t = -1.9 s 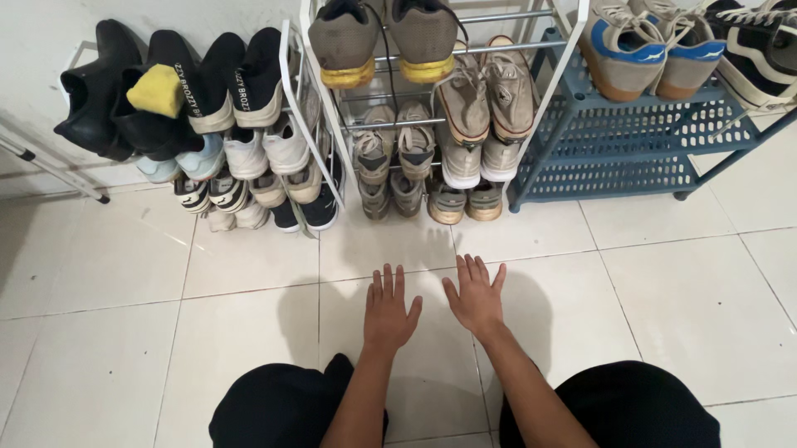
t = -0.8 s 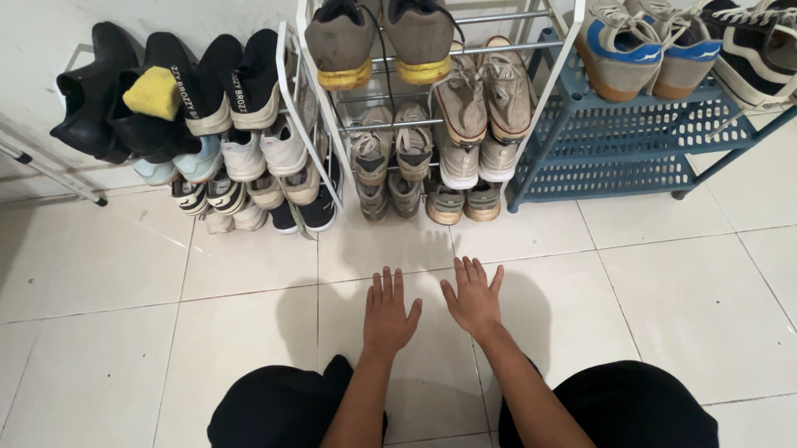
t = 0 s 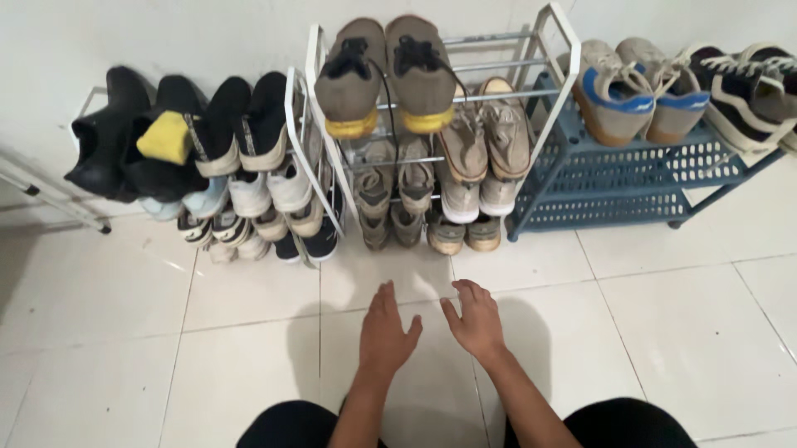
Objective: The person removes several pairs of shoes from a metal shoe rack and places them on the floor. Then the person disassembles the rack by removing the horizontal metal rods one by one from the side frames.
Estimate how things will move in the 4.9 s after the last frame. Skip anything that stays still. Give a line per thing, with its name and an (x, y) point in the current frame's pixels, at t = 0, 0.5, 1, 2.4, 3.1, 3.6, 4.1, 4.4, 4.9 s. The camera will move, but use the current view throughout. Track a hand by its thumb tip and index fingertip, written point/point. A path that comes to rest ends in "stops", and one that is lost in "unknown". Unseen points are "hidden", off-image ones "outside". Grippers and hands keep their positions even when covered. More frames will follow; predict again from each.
dark grey sneaker with yellow heel: (351, 72) (351, 72) (361, 60) (375, 288) (373, 305) (372, 290) stops
dark grey sneaker with yellow heel: (420, 70) (420, 70) (429, 51) (415, 275) (404, 290) (416, 267) stops
grey canvas sneaker with cream toe cap: (506, 129) (506, 129) (506, 129) (506, 129) (506, 129) (506, 129) (506, 129) (513, 99) (511, 106)
left hand: (418, 319)/(388, 282) (383, 129)/(328, 66) (384, 99)/(342, 45) (398, 338)/(365, 312) (393, 350)/(376, 337) (405, 310)/(382, 289) (474, 203)/(452, 171) (505, 144)/(465, 114) (493, 135)/(478, 117)
right hand: (445, 302)/(455, 283) (422, 131)/(460, 59) (418, 91)/(441, 41) (418, 331)/(430, 300) (413, 347)/(418, 326) (429, 302)/(443, 282) (503, 157)/(533, 130) (508, 135)/(539, 107) (518, 129)/(534, 123)

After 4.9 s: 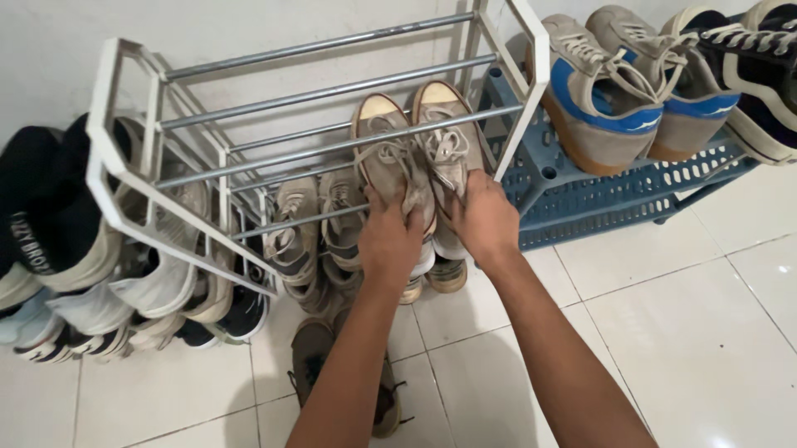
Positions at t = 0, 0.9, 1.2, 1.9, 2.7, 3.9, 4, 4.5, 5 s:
grey canvas sneaker with cream toe cap: (389, 159) (384, 307) (399, 364) (381, 315) (377, 335) (404, 341) (406, 344) (399, 347) (399, 347)
grey canvas sneaker with cream toe cap: (447, 143) (454, 305) (458, 375) (445, 331) (438, 357) (444, 343) (446, 344) (437, 353) (437, 353)
light grey sneaker with white sole: (374, 369) (374, 369) (374, 369) (374, 369) (374, 369) (374, 369) (374, 369) (374, 369) (362, 238)
light grey sneaker with white sole: hidden (432, 310) (432, 310) (432, 310) (432, 310) (432, 310) (432, 310) (432, 310) (408, 224)
left hand: (421, 208)/(401, 181) (390, 347)/(375, 312) (403, 409)/(389, 369) (378, 380)/(364, 344) (386, 393)/(368, 362) (427, 395)/(410, 369) (430, 400)/(408, 373) (411, 272)/(386, 225) (394, 251)/(378, 239)
right hand: (453, 196)/(472, 186) (460, 331)/(474, 311) (469, 391)/(484, 376) (455, 348)/(465, 333) (453, 371)/(465, 360) (441, 401)/(454, 381) (440, 393)/(457, 372) (441, 258)/(458, 213) (429, 245)/(440, 225)

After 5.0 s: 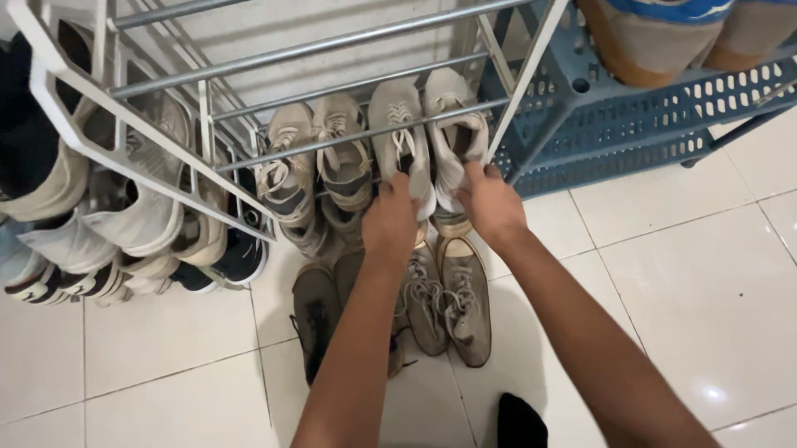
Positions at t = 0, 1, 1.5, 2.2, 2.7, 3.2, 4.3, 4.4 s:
light grey sneaker with white sole: (401, 143) (513, 293) (523, 280) (518, 301) stops
light grey sneaker with white sole: (456, 134) (553, 279) (558, 273) (567, 299) stops
beige sneaker with dark heel patch: (288, 162) (288, 162) (288, 162) (288, 162) (288, 162) (289, 187) (292, 362) (301, 360)
beige sneaker with dark heel patch: (344, 152) (344, 152) (344, 152) (344, 152) (344, 152) (345, 173) (372, 335) (370, 340)
left hand: (418, 201)/(401, 187) (534, 353)/(517, 335) (542, 338)/(530, 317) (419, 323)/(394, 303) (307, 256)/(272, 221) (309, 236)/(291, 221) (312, 404)/(293, 394) (318, 407)/(302, 390)
right hand: (457, 194)/(470, 171) (564, 348)/(573, 329) (573, 334)/(582, 319) (528, 306)/(537, 283) (358, 254)/(362, 203) (351, 227)/(366, 208) (389, 389)/(401, 368) (384, 388)/(394, 368)

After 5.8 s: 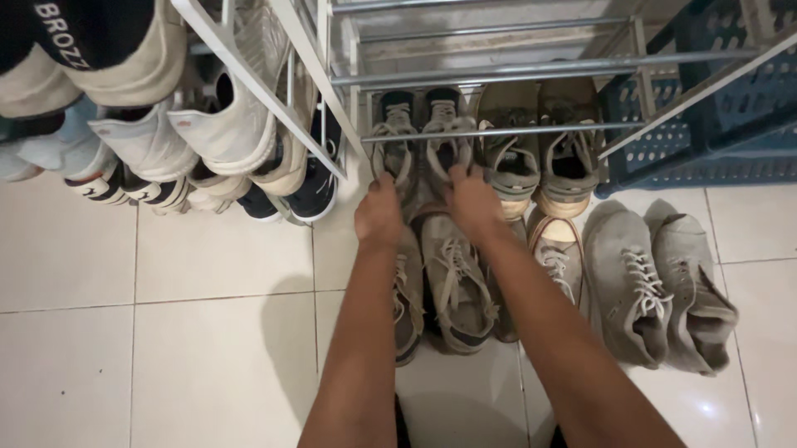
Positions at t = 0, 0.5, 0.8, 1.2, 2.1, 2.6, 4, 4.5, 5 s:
grey sneaker with navy toe: (394, 143) (394, 153) (391, 159) (393, 171) (469, 254) (570, 287) (531, 292) stops
grey sneaker with navy toe: (448, 137) (455, 161) (472, 204) (531, 262) (635, 289) (626, 306) (601, 308) stops
olive green sneaker with tan sole: (508, 147) (508, 147) (508, 147) (508, 147) (508, 147) (508, 147) (484, 143) (499, 184) (483, 203)
olive green sneaker with tan sole: (569, 147) (569, 147) (569, 147) (569, 147) (569, 147) (569, 147) (541, 134) (548, 175) (545, 184)
left hand: (398, 192)/(386, 183) (408, 200)/(394, 189) (398, 212)/(389, 190) (396, 219)/(384, 200) (476, 307)/(450, 277) (559, 354)/(553, 337) (507, 195)/(487, 173) (530, 222)/(503, 187) (509, 239)/(478, 203)
right hand: (444, 192)/(453, 173) (468, 206)/(476, 183) (495, 244)/(504, 224) (561, 310)/(577, 294) (614, 332)/(636, 319) (594, 350)/(612, 334) (550, 193)/(572, 168) (576, 209)/(598, 173) (591, 247)/(604, 211)

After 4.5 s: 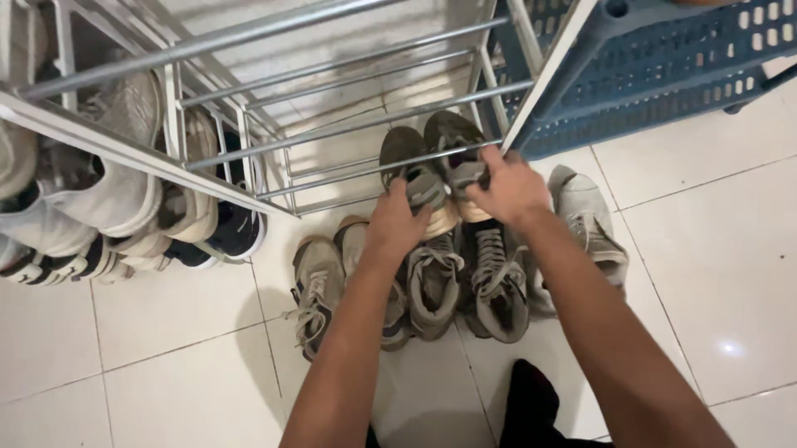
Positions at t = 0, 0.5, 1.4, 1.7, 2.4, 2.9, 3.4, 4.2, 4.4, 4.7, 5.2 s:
olive green sneaker with tan sole: (415, 177) (403, 196) (417, 221) (519, 227) (521, 219) (537, 244) stops
olive green sneaker with tan sole: (460, 159) (460, 167) (511, 200) (594, 198) (570, 206) (574, 211) stops
white metal shoe rack: (342, 93) (342, 93) (342, 93) (342, 93) (342, 93) (342, 93) (343, 38) (328, 31) (323, 45) (300, 74) (235, 323)
grey metal rod: hidden hidden hidden hidden hidden (349, 31) (349, 31) (358, 42) (355, 54) (341, 69) (344, 239)
left hand: (429, 208)/(403, 181) (412, 228)/(383, 200) (445, 276)/(400, 233) (556, 301)/(523, 255) (556, 296)/(537, 255) (263, 205)/(194, 200) (200, 140)/(170, 133) (144, 189)/(131, 194) (122, 221)/(109, 223) (58, 308)/(24, 290) outside
right hand: (469, 189)/(486, 152) (492, 221)/(498, 186) (600, 266)/(608, 234) (674, 272)/(692, 248) (604, 268)/(623, 243) (536, 145)/(589, 97) (538, 56)/(560, 53) (601, 32)/(629, 26) (635, 36)/(664, 18) (713, 25)/(749, 28) outside

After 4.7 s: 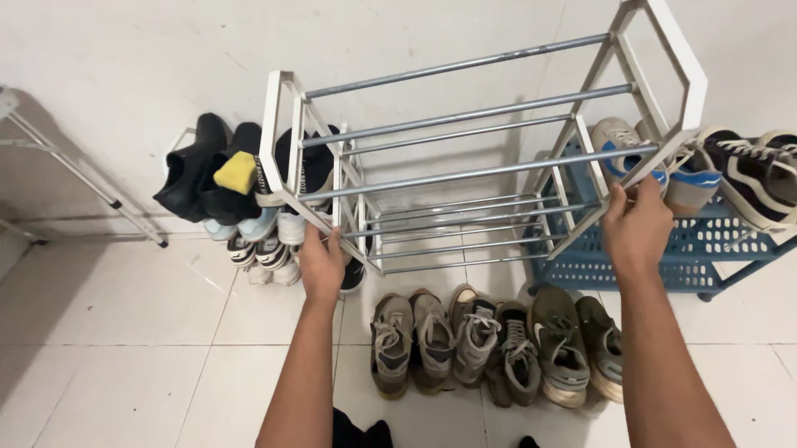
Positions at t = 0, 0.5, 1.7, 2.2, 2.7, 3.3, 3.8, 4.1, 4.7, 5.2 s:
white metal shoe rack: (467, 168) (468, 199) outside outside outside outside outside outside (0, 440) outside
grey metal rod: (476, 173) (479, 198) outside outside outside outside outside outside (58, 442) (44, 446)
left hand: (337, 230)/(326, 221) (307, 291)/(295, 293) outside outside outside outside outside outside outside outside
right hand: (616, 186)/(631, 190) (662, 198)/(681, 190) (247, 340)/(268, 334) (217, 360)/(225, 346) (208, 375)/(208, 346) outside outside outside outside outside

